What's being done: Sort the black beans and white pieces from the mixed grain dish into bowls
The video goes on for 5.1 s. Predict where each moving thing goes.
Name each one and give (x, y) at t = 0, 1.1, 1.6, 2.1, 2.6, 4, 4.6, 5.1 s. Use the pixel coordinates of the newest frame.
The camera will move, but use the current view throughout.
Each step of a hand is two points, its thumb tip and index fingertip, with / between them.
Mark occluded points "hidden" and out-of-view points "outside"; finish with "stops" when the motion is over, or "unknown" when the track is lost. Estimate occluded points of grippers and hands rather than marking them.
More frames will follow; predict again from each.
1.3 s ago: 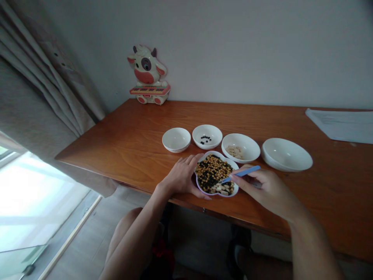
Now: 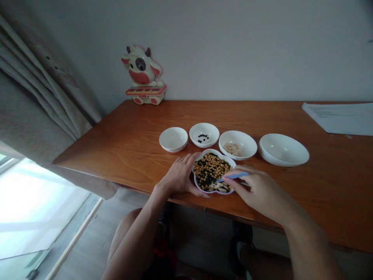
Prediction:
blue plastic tweezers: (233, 177) (238, 178) (239, 177) (236, 177) (237, 176) (262, 157) (268, 158) (246, 173)
small white piece: hidden hidden hidden hidden (219, 181) (237, 153) hidden hidden
right hand: (227, 178)/(221, 179) (232, 180)/(227, 180) (233, 179)/(229, 179) (231, 179)/(227, 179) (231, 176)/(226, 176) (252, 156)/(249, 157) (257, 157)/(254, 157) (238, 175)/(233, 176)

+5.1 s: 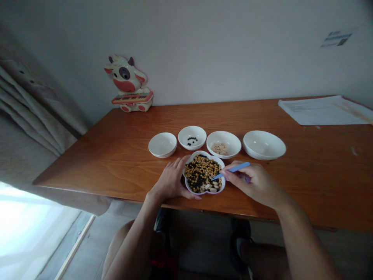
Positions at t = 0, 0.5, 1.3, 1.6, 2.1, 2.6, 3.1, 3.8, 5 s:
blue plastic tweezers: (231, 171) (228, 177) (221, 177) (220, 174) (217, 176) (216, 177) (217, 175) (251, 151) (224, 174)
small white piece: hidden hidden hidden hidden hidden hidden (203, 183) (228, 150) hidden
right hand: (224, 174)/(220, 176) (221, 181)/(218, 184) (215, 179)/(211, 181) (214, 176)/(211, 178) (211, 177)/(210, 179) (212, 178)/(211, 182) (212, 176)/(212, 180) (243, 153)/(243, 161) (218, 176)/(222, 185)

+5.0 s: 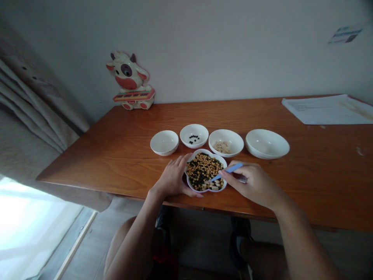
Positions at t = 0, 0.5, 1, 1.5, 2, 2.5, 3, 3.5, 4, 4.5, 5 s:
blue plastic tweezers: (227, 172) (230, 171) (225, 174) (223, 178) (225, 180) (225, 178) (226, 174) (228, 174) (229, 178) (227, 179) (225, 175)
right hand: (221, 174)/(224, 183) (225, 174)/(226, 180) (221, 175)/(218, 177) (219, 180)/(212, 179) (219, 181)/(212, 180) (220, 179)/(214, 179) (222, 175)/(219, 178) (223, 175)/(220, 178) (224, 179)/(219, 181) (221, 180)/(216, 181) (221, 176)/(215, 177)

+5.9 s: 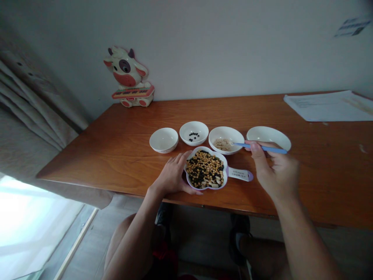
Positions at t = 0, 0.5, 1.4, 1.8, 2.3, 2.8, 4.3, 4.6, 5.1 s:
blue plastic tweezers: (260, 148) (255, 150) (231, 170) (229, 171) (228, 173) (227, 172) (263, 147) (262, 146) (258, 147)
small white piece: hidden hidden hidden hidden hidden (214, 176) (234, 144) hidden hidden
right hand: (253, 147)/(245, 143) (248, 150)/(240, 147) (225, 171)/(221, 173) (224, 171)/(221, 174) (224, 174)/(221, 177) (223, 173)/(219, 173) (256, 146)/(248, 142) (255, 146)/(249, 140) (251, 145)/(243, 142)

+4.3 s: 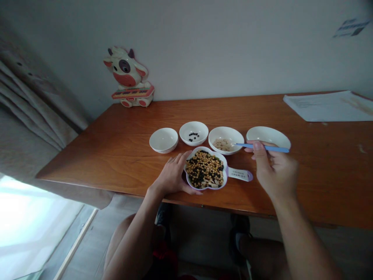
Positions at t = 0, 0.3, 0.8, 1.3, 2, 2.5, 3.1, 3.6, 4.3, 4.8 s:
blue plastic tweezers: (262, 147) (262, 146) (257, 147) (241, 154) (227, 167) (228, 168) (227, 169) (237, 158) (261, 144) (262, 143)
small white piece: hidden hidden hidden hidden hidden hidden (217, 182) (219, 166) (233, 146) hidden
right hand: (255, 146)/(248, 142) (255, 146)/(249, 140) (251, 145)/(243, 142) (233, 157)/(226, 152) (223, 171)/(225, 177) (224, 171)/(230, 178) (223, 172)/(226, 177) (232, 160)/(234, 166) (252, 146)/(250, 149) (254, 145)/(252, 148)

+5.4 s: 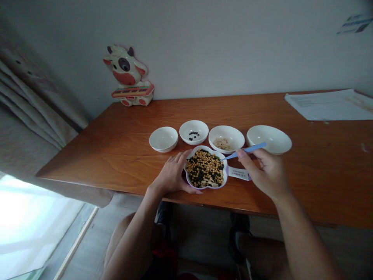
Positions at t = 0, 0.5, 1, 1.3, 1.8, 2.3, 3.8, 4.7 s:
blue plastic tweezers: (244, 152) (228, 169) (227, 164) (228, 164) (228, 166) (229, 167) (227, 169) (232, 160)
right hand: (238, 154)/(237, 159) (222, 171)/(228, 179) (224, 167)/(226, 172) (225, 166)/(227, 172) (224, 167)/(226, 173) (226, 171)/(227, 175) (224, 173)/(224, 176) (228, 163)/(231, 169)

